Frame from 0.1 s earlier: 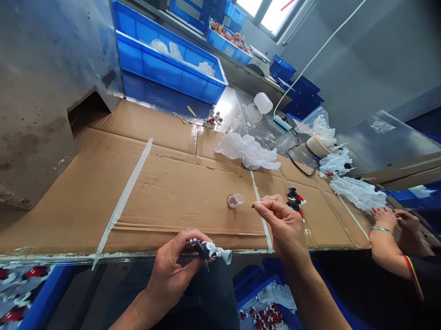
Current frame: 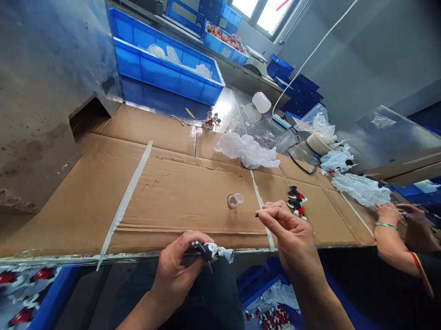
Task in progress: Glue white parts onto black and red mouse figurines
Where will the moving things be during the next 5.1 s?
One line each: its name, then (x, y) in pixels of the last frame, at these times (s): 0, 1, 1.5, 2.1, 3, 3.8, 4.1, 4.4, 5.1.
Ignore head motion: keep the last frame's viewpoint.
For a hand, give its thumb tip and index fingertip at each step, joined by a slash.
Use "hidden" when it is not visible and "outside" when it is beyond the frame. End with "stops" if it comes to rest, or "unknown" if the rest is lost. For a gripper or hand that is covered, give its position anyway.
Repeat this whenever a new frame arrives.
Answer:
black and red mouse figurine with white megaphone: (210, 252) (226, 276) (235, 302) (234, 304) (234, 304) (234, 302) (236, 305) (237, 310) (231, 307)
tiny black nose piece: (256, 215) (268, 212) (247, 295) (247, 296) hidden hidden hidden hidden (242, 295)
left hand: (210, 253)/(212, 247) (225, 278)/(229, 272) (238, 305)/(239, 292) (233, 305)/(238, 294) (227, 303)/(239, 296) (232, 306)/(239, 301) (230, 306)/(240, 302) (231, 311)/(244, 308) (237, 314)/(230, 301)
right hand: (259, 213)/(259, 219) (272, 210)/(270, 217) (252, 293)/(247, 304) (251, 290)/(247, 303) (248, 290)/(244, 302) (248, 286)/(238, 293) (248, 288)/(242, 296) (248, 287)/(240, 304) (253, 279)/(237, 297)

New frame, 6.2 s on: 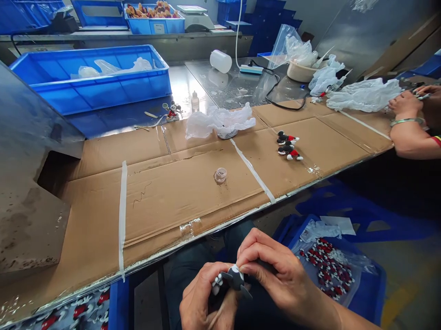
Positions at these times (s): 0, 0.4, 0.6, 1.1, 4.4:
left hand: (237, 273)/(237, 271) (237, 270)/(233, 269) (234, 271)/(236, 270) (226, 273)/(231, 269) (247, 277)/(225, 268)
right hand: (242, 258)/(240, 275) (235, 256)/(235, 269) (238, 255)/(235, 269) (251, 263)/(240, 258) (240, 242)/(236, 266)

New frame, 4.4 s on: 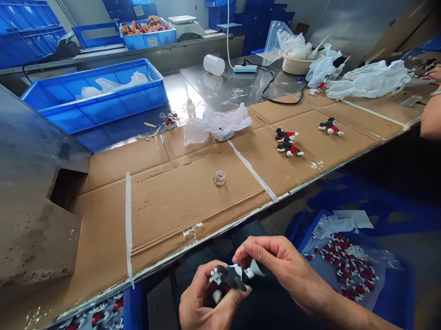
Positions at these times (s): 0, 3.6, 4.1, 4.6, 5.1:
black and red mouse figurine with white megaphone: (233, 276) outside outside outside outside
left hand: (248, 280)/(228, 271) outside outside outside outside/(168, 306)

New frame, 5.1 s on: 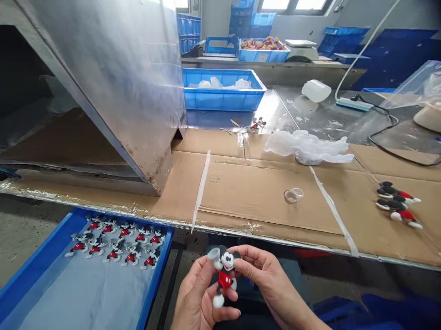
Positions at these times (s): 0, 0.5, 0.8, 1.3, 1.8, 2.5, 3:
black and red mouse figurine with white megaphone: (225, 273) (239, 290) (246, 308) (249, 317) (250, 313) (250, 299) (252, 301)
left hand: (217, 263)/(222, 261) (241, 297)/(239, 265) (254, 329)/outside outside outside/(261, 289) (234, 291)/(248, 285) (239, 295)/(248, 291)
right hand: (230, 256)/(225, 251) (246, 275)/(236, 263) (253, 302)/(241, 283) (257, 309)/(248, 296) (259, 308)/(255, 293) (260, 285)/(254, 292) (259, 285)/(257, 302)

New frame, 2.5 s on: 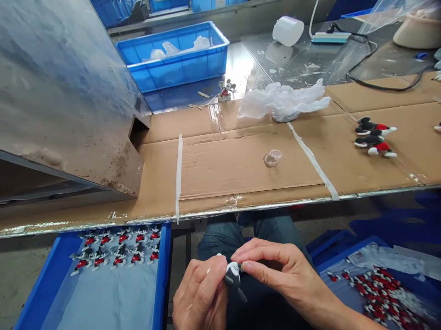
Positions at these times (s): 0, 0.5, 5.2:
right hand: (240, 261)/(235, 269) (238, 262)/(239, 278) outside

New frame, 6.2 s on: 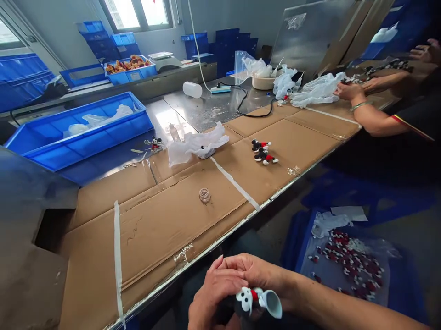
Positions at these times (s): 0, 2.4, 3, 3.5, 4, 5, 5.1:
black and red mouse figurine with white megaphone: (252, 300) hidden hidden (192, 271) (190, 272) stops
tiny black nose piece: hidden (231, 179) (224, 202) (204, 192) (198, 194) (205, 199) (207, 203)
right hand: (226, 294)/(223, 284) (232, 177)/(232, 177) (222, 200)/(224, 201) (202, 190)/(206, 192) (195, 193)/(202, 193) (205, 198)/(205, 197) (207, 200)/(206, 200)

